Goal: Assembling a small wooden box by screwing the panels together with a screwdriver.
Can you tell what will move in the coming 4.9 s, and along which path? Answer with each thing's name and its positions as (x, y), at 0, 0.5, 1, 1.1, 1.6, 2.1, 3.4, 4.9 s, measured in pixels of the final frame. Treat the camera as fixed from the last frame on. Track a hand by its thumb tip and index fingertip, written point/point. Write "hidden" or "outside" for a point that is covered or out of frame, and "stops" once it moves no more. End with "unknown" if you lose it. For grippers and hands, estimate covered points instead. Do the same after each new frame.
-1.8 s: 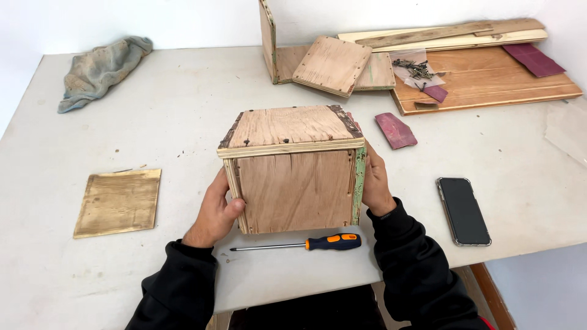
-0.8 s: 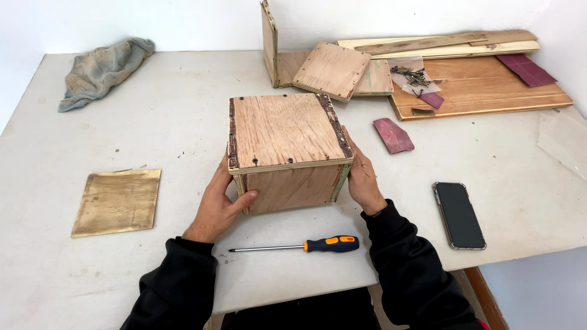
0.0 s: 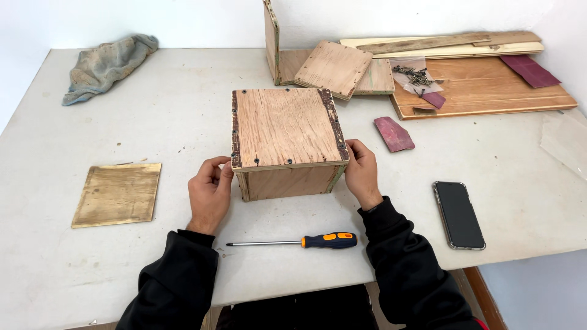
navy and orange screwdriver: (304, 242) (304, 242) (304, 242) (304, 242) (304, 242) (304, 242) (281, 81) (300, 88)
left hand: (228, 163)/(230, 160) (229, 162)/(235, 166) (231, 162)/(236, 165) (230, 162)/(236, 165) (228, 163)/(231, 163) (282, 223)/(280, 212) (282, 87)/(301, 64) (290, 100)/(309, 118)
right hand: (343, 142)/(336, 144) (343, 148)/(335, 144) (354, 141)/(343, 143) (356, 140)/(347, 143) (351, 142)/(345, 147) (350, 141)/(345, 151) (349, 144)/(341, 148) (343, 69)/(345, 41)

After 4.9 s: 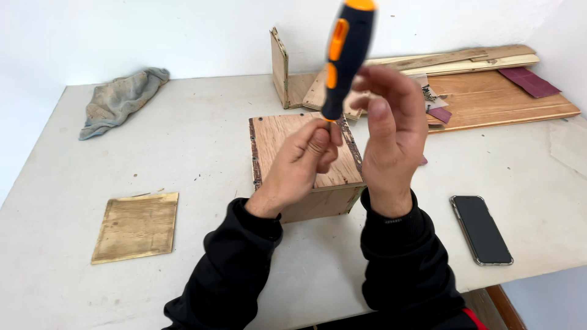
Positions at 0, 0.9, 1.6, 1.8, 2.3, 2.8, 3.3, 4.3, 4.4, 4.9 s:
navy and orange screwdriver: (330, 117) (321, 114) (317, 111) (315, 118) (311, 117) (317, 115) (318, 116) (316, 107) (318, 107) (337, 107)
left hand: (322, 130)/(338, 145) (321, 141)/(329, 154) (322, 152)/(317, 151) (318, 150)/(328, 153) (324, 155)/(306, 157) (322, 159)/(327, 160) (329, 168)/(306, 163) (331, 171)/(307, 162) (323, 169)/(320, 164) (317, 195)/(312, 181)
right hand: (381, 101)/(376, 74) (333, 99)/(350, 51) (315, 106)/(331, 60) (330, 100)/(329, 58) (328, 98)/(328, 59) (325, 106)/(328, 64) (318, 111)/(314, 82) (314, 100)/(334, 59) (322, 96)/(336, 58) (324, 97)/(333, 63)

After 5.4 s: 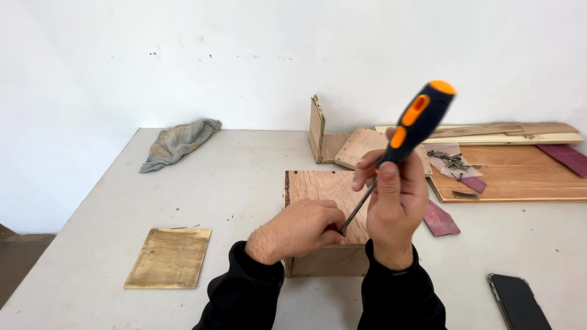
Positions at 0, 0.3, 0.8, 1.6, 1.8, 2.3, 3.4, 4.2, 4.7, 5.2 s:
navy and orange screwdriver: (383, 169) (418, 169) (362, 173) (322, 177) (323, 179) (327, 178) (323, 179) (321, 183) (326, 176) (317, 186)
left hand: (345, 240)/(339, 233) (301, 186)/(307, 182) (264, 200)/(264, 202) (315, 230)/(318, 222) (316, 232)/(318, 225) (317, 235)/(316, 227) (317, 230)/(316, 224) (319, 235)/(316, 225) (320, 234)/(317, 227) (318, 240)/(315, 229)
right hand: (392, 162)/(390, 135) (439, 162)/(431, 134) (372, 164)/(369, 145) (326, 173)/(319, 153) (320, 173)/(329, 147) (329, 172)/(343, 144) (338, 172)/(334, 142) (321, 182)/(324, 163) (333, 175)/(330, 154) (337, 179)/(313, 162)

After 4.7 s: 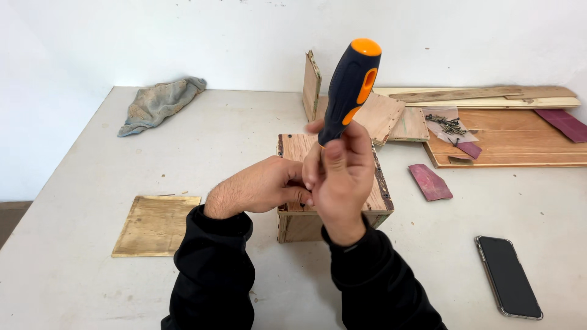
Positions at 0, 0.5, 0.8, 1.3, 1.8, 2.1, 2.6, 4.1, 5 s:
navy and orange screwdriver: (326, 143) (316, 154) (323, 157) (321, 149) (318, 145) (321, 150) (316, 147) (306, 145) (324, 156)
left hand: (318, 204)/(313, 197) (315, 211)/(312, 200) (310, 209)/(315, 202) (309, 207)/(313, 199) (311, 212)/(313, 201) (314, 214)/(314, 201) (311, 212)/(318, 199) (310, 212)/(311, 196) (317, 218)/(318, 201)
right hand: (336, 142)/(332, 118) (340, 146)/(313, 126) (340, 139)/(315, 123) (336, 144)/(324, 132) (323, 147)/(322, 128) (346, 138)/(310, 131) (332, 145)/(310, 131) (326, 144)/(305, 118) (347, 141)/(302, 143)

